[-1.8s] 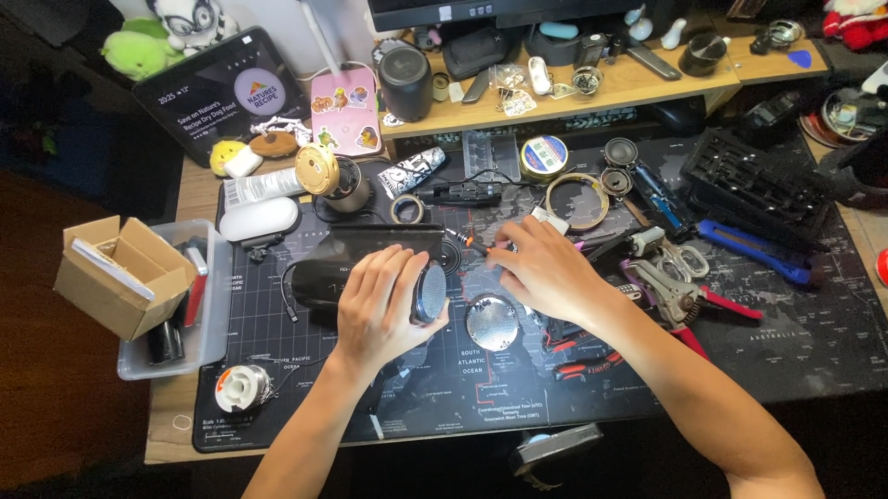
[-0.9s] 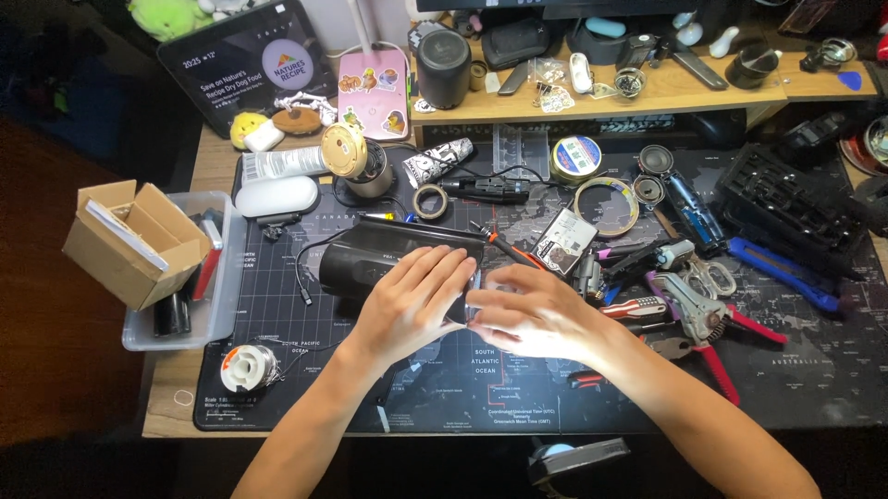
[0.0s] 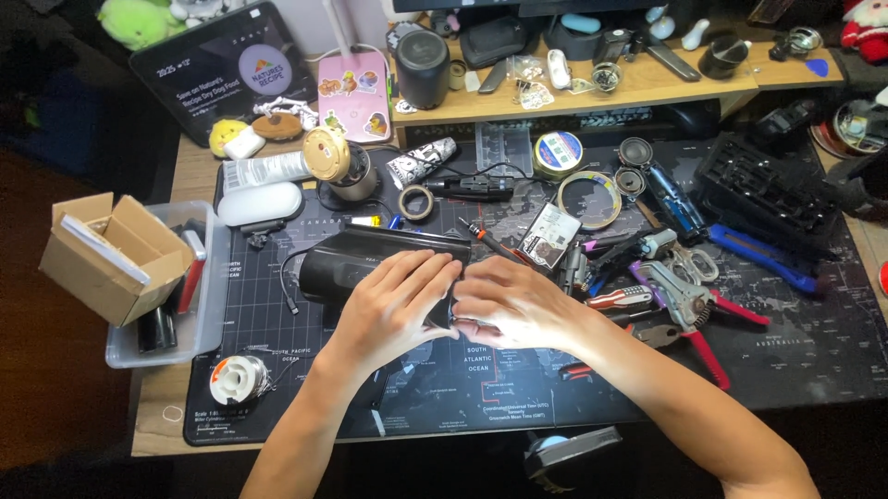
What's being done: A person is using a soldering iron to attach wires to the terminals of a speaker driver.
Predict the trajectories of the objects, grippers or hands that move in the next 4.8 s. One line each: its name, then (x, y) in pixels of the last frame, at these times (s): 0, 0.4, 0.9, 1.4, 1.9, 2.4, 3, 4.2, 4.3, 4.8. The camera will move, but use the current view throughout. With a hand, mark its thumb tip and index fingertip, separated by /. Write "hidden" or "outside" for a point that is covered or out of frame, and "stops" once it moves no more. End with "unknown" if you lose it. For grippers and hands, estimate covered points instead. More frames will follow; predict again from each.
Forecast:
black speaker housing: (369, 272) (374, 267) (387, 252) (345, 255) (357, 264) (378, 282) (380, 273) (380, 263) (378, 262) (374, 267)
round metal speaker grille: (455, 304) (475, 293) (511, 253) (427, 330) (422, 337) stops
orange and black screwdriver: (497, 245) (497, 245) (497, 245) (497, 245) (497, 246) (496, 246) (524, 238) (515, 264) stops
left hand: (449, 293)/(466, 268) (447, 283)/(461, 258) (431, 286)/(373, 229) (398, 286)/(304, 224) (405, 290)/(326, 230) (437, 306)/(393, 258) (449, 287)/(412, 253) stops
right hand: (465, 314)/(447, 309) (468, 302)/(462, 275) (524, 236)/(524, 226) (453, 347)/(444, 347) (503, 266)/(506, 244) (499, 252)/(506, 245) (527, 247)/(528, 235) (518, 272)/(513, 260) stops

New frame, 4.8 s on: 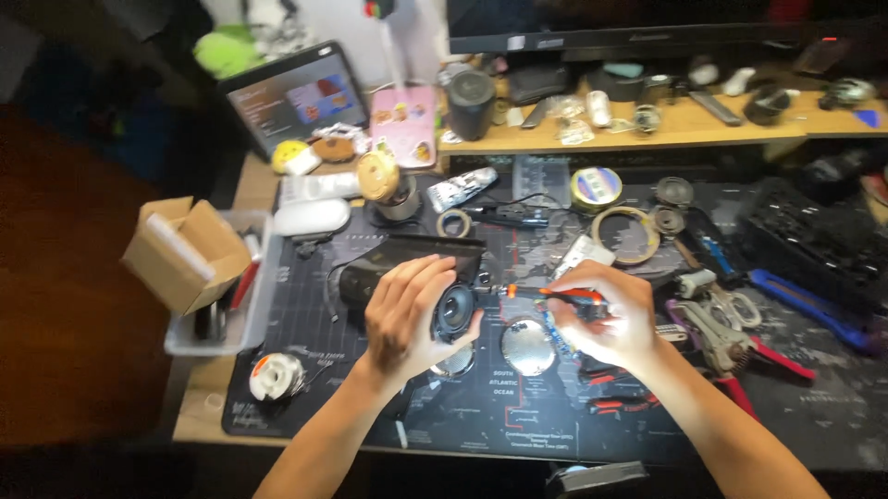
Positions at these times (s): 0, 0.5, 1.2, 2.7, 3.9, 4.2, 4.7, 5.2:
black speaker housing: (411, 286) (405, 288) (400, 292) (385, 289) (387, 288) (386, 287) (387, 289) (389, 298)
orange and black screwdriver: (544, 292) (543, 294) (539, 301) (526, 297) (528, 297) stops
right hand: (544, 299)/(543, 288) (546, 300)/(546, 287) (550, 297)/(545, 294) (534, 301)/(526, 293) (530, 298)/(528, 295) stops

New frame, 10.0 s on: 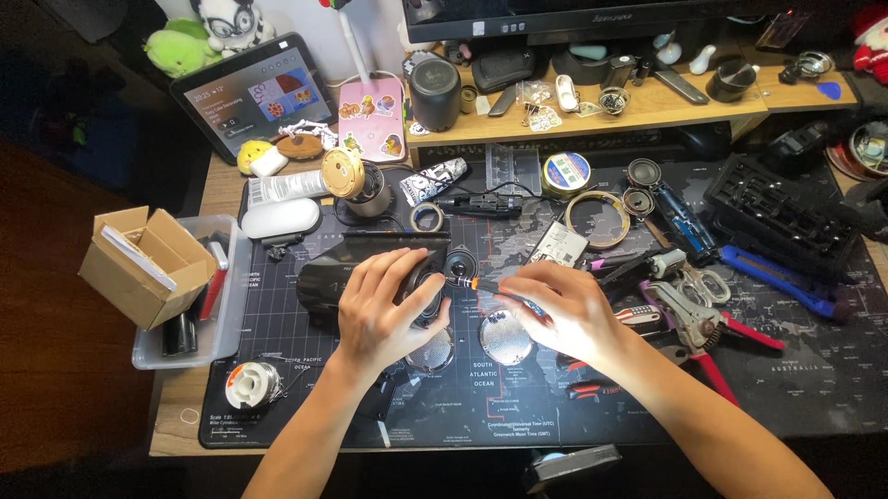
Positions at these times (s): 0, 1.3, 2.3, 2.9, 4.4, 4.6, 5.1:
black speaker housing: (369, 281) (357, 286) (348, 283) (350, 281) (385, 287) stops
orange and black screwdriver: (501, 287) (518, 282) (516, 277) (513, 273) (503, 281) stops
left hand: (445, 293)/(445, 279) (439, 304)/(436, 266) (432, 333)/(442, 325) (426, 324)/(422, 257) (454, 328)/(443, 269) stops
right hand: (502, 297)/(497, 291) (516, 288)/(515, 278) (519, 280)/(518, 272) (517, 277)/(507, 268) (506, 288)/(503, 272) (506, 285)/(502, 270) (504, 287)/(501, 277)

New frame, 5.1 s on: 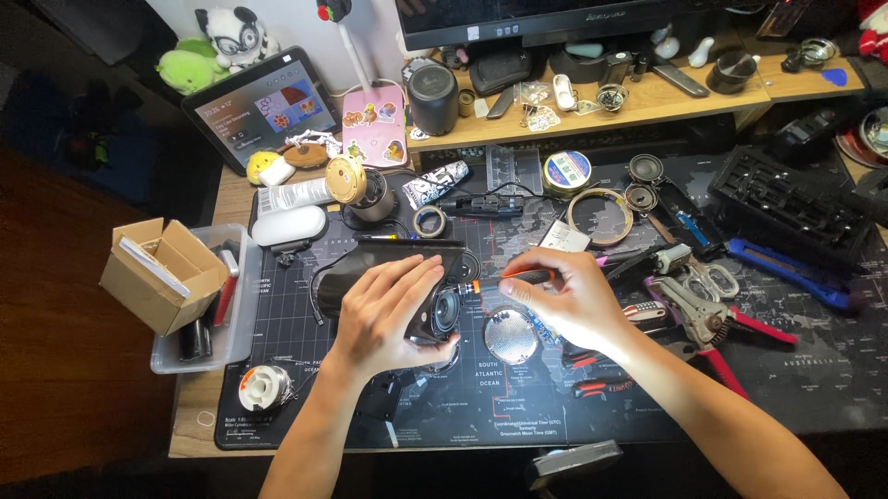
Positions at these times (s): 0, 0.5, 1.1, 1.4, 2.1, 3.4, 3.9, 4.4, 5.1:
right hand: (503, 288)/(501, 277) (516, 303)/(513, 289) (529, 276)/(517, 273) (531, 272)/(517, 276) (516, 278)/(504, 273) (527, 288)/(512, 270) (527, 286)/(509, 274) (527, 290)/(520, 264) (533, 296)/(517, 275)

